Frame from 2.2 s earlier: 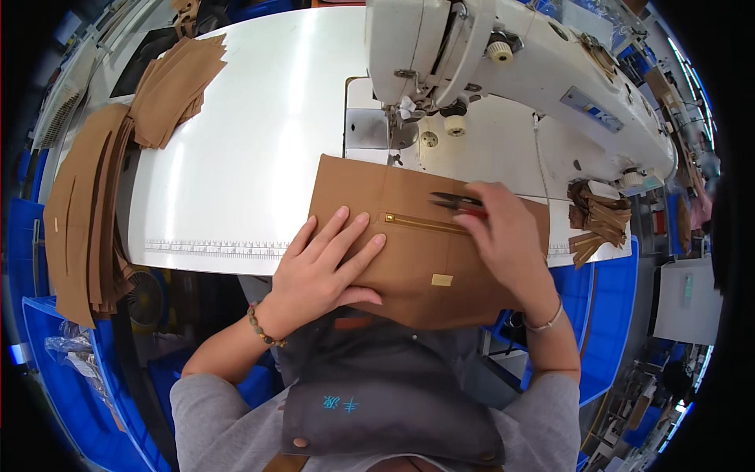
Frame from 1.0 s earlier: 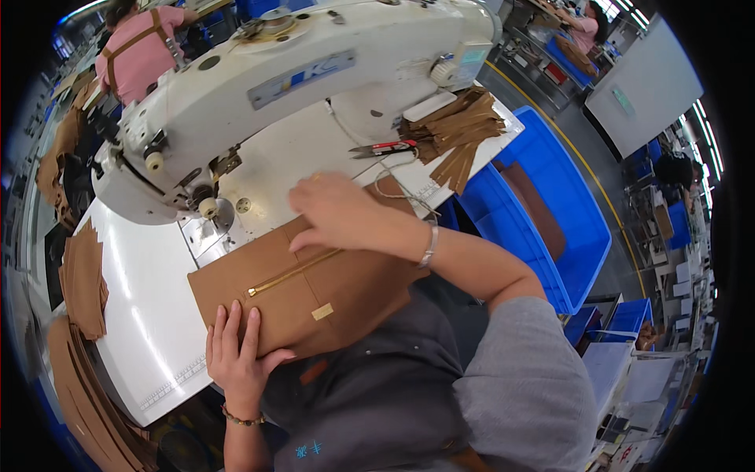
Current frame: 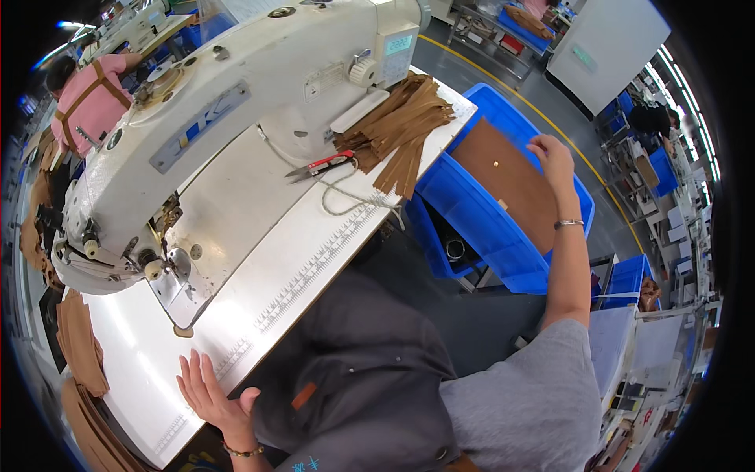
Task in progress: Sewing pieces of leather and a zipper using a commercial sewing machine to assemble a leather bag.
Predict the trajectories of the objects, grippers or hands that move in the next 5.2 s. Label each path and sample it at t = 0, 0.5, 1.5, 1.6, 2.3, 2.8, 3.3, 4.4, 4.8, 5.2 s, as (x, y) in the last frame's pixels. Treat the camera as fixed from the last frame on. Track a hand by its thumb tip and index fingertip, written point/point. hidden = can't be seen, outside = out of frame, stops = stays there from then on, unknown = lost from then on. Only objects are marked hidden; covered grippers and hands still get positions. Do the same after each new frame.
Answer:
brown zipper with gold teeth: hidden hidden (232, 331) (232, 328) (239, 319) (245, 323) stops
small brown rectangular lining piece: hidden hidden hidden hidden hidden hidden (80, 341) (211, 364) (202, 358) (214, 357)
left hand: (261, 388)/(200, 355) (263, 385)/(206, 354) (178, 283)/(174, 289) (166, 296)/(162, 296) (187, 305)/(181, 272) (162, 284)/(157, 261) (96, 360)/(95, 360) (207, 386)/(214, 363) (176, 354)/(188, 332) (203, 355)/(181, 336)
right hand: (528, 142)/(532, 142) (441, 99)/(442, 94) (227, 295)/(220, 295) (228, 294)/(224, 292) (229, 290)/(213, 292) (229, 298)/(213, 301) (231, 295)/(210, 302) (226, 307)/(201, 314) (232, 313)/(207, 323) (230, 301)/(205, 307)

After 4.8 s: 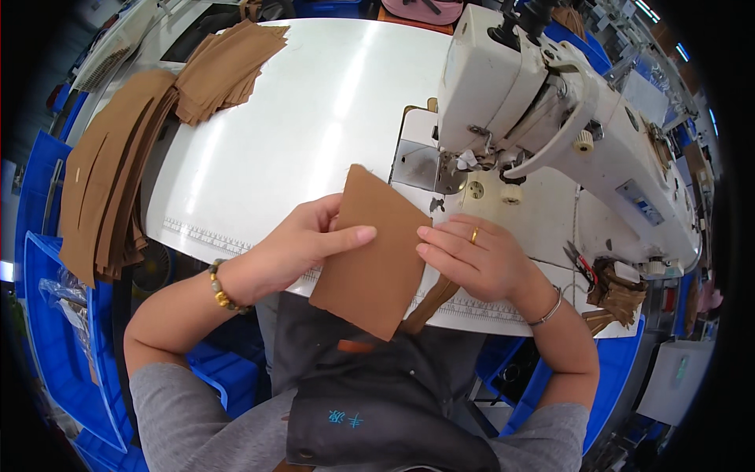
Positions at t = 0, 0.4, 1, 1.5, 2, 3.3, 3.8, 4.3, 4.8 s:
brown zipper with gold teeth: (439, 293) (440, 288) (471, 271) (471, 268) (468, 271) hidden (440, 375) (445, 251) (442, 251)
small brown rectangular lining piece: (372, 254) (377, 262) (430, 269) (432, 267) (431, 268) (447, 245) (449, 252) (455, 260) (455, 262)
left hand: (370, 229)/(381, 216) (368, 249)/(360, 204) (420, 247)/(397, 240) (412, 232)/(430, 192) (416, 232)/(434, 190) (380, 334)/(396, 313) (418, 253)/(433, 201) (421, 262)/(427, 205) (422, 261)/(427, 196)
right hand: (445, 264)/(423, 245) (453, 254)/(437, 233) (466, 232)/(446, 203) (465, 222)/(447, 197) (463, 227)/(446, 202) (427, 344)/(411, 314) (428, 346)/(416, 310) (454, 235)/(445, 211) (456, 225)/(442, 203)

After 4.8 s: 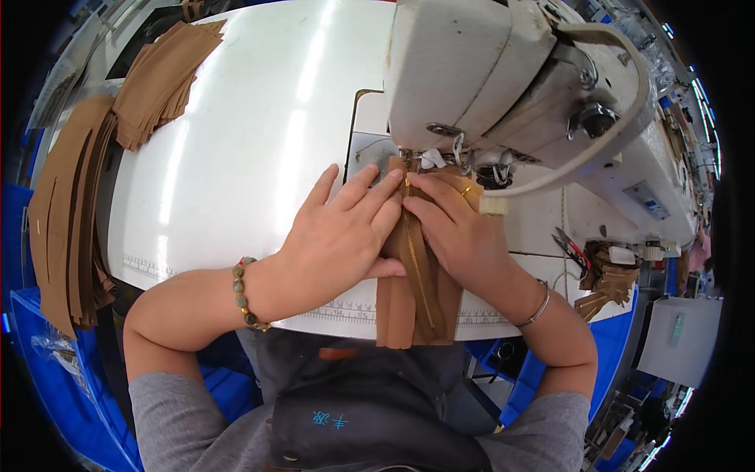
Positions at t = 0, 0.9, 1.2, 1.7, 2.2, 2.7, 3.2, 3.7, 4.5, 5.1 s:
brown zipper with gold teeth: (415, 255) (416, 257) (415, 258) (411, 250) (412, 254) (421, 254) (416, 254) (406, 245) (403, 242) (410, 248)
small brown rectangular lining piece: (431, 265) (431, 266) (431, 265) (431, 267) (432, 271) (437, 271) (432, 281) (437, 252) (432, 271) (430, 268)
left hand: (394, 268)/(392, 194) (390, 269)/(390, 196) (388, 271)/(401, 194) (391, 266)/(394, 186) (393, 275)/(395, 192) (397, 265)/(403, 184) (391, 271)/(412, 195) (377, 290)/(405, 256) (374, 312)/(400, 265) (109, 224)/(94, 206)
right hand: (429, 223)/(410, 200) (425, 231)/(411, 206) (428, 231)/(407, 208) (428, 230)/(405, 200) (424, 239)/(407, 203) (438, 234)/(417, 199) (433, 247)/(430, 229) (409, 342)/(399, 326) (405, 242)/(410, 200) (403, 274)/(410, 191)

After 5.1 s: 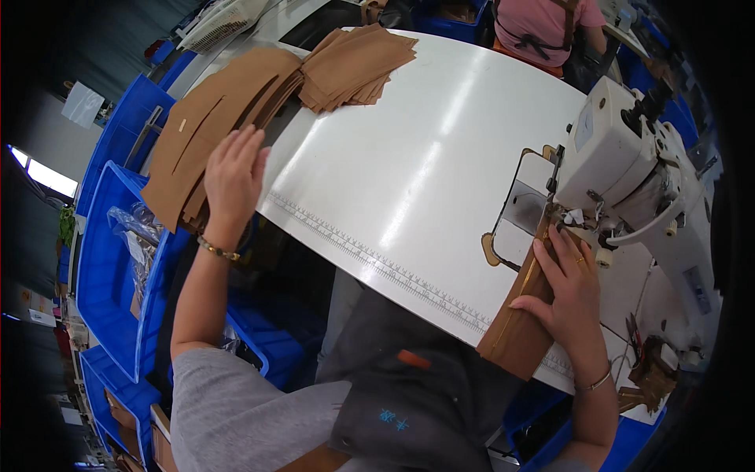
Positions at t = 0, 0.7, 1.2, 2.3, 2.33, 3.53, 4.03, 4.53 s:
brown zipper with gold teeth: (523, 287) (517, 287) (498, 296) (493, 332) (493, 332) (506, 304) (517, 289) (520, 284)
small brown rectangular lining piece: (531, 309) (530, 308) (516, 354) (557, 338) (557, 338) (555, 341) hidden hidden
large brown leather panel with zipper slot: (201, 127) (256, 114) (471, 292) (461, 321) (461, 321) (468, 302) (481, 279) (486, 283)
left hand: (268, 158)/(260, 137) (244, 120)/(248, 99) (493, 353)/(539, 313) (507, 259)/(533, 228) (507, 261)/(534, 231) (522, 225)/(533, 200) (520, 222)/(531, 198) (513, 247)/(537, 224)
right hand: (509, 306)/(538, 241) (507, 305)/(538, 243) (515, 294)/(534, 248) (504, 310)/(533, 250) (504, 309)/(534, 250) (516, 303)/(533, 258) (509, 306)/(535, 246) (511, 305)/(538, 243)

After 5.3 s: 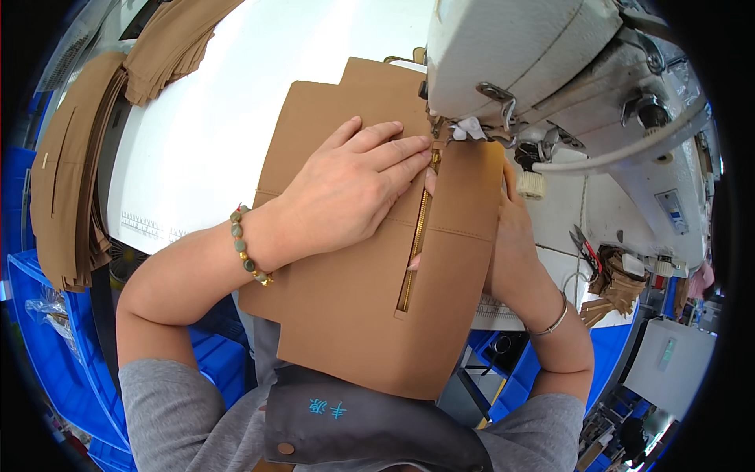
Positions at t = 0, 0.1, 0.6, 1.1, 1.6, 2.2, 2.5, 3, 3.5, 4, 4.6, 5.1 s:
brown zipper with gold teeth: (420, 229) (419, 229) (418, 230) (417, 229) (420, 228) (421, 228) (422, 225) (421, 225) (421, 221) (420, 225) (420, 225) (426, 214)
small brown rectangular lining piece: hidden hidden hidden (474, 287) (472, 296) (474, 299) (472, 299) (472, 297) (483, 259) (476, 277) (472, 292) (477, 285)
left hand: (396, 184)/(426, 153) (396, 183)/(426, 152) (392, 179)/(422, 154) (410, 194)/(420, 157) (415, 206)/(424, 156) (414, 201)/(426, 150) (415, 200)/(426, 149) (416, 200)/(427, 150) (416, 199)/(425, 150) (412, 202)/(423, 161) (408, 218)/(424, 169) (413, 207)/(431, 157)
right hand: (421, 245)/(430, 174) (421, 246)/(430, 172) (438, 232)/(430, 177) (481, 192)/(495, 177) (425, 224)/(436, 169) (427, 222)/(437, 170) (426, 222)/(438, 171) (426, 220)/(436, 171) (537, 139)/(535, 134) (462, 185)/(461, 165) (436, 200)/(436, 168) (444, 190)/(441, 157)

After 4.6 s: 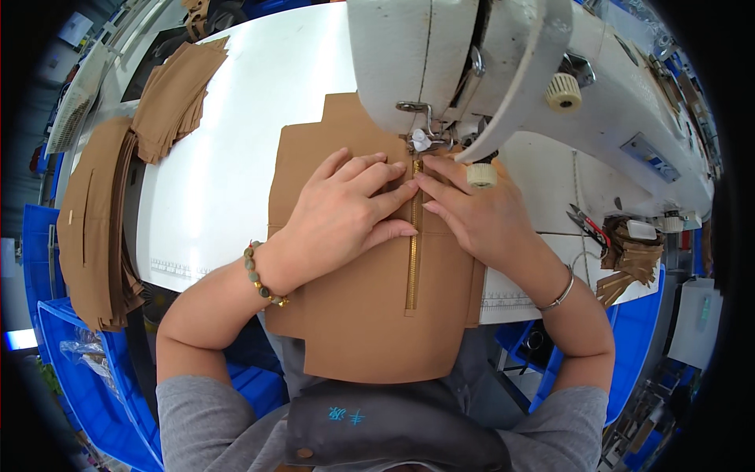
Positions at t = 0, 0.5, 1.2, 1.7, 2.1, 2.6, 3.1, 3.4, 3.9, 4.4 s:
brown zipper with gold teeth: (414, 235) (417, 223) (415, 215) (415, 210) (414, 212) (415, 182) (414, 211) stops
small brown rectangular lining piece: (475, 289) (479, 281) (478, 273) (478, 273) (450, 284) (459, 256) (480, 235) (480, 235) (480, 236) (481, 226)
large brown leather panel with zipper slot: (375, 245) (378, 236) (377, 228) (375, 222) stops
left hand: (403, 230)/(409, 183) (406, 220)/(415, 170) (409, 209)/(412, 162) (400, 261)/(397, 202) (383, 290)/(377, 265) (378, 266)/(370, 265) (367, 321)/(404, 289) (381, 325)/(407, 291) (396, 342)/(408, 293) (390, 325)/(403, 291)
right hand: (427, 209)/(421, 179) (433, 199)/(424, 169) (433, 187)/(424, 154) (445, 195)/(437, 171) (476, 286)/(484, 276) (421, 304)/(414, 289) (419, 318)/(416, 295) (418, 323)/(416, 302) (419, 328)/(418, 310) (427, 314)/(426, 292)

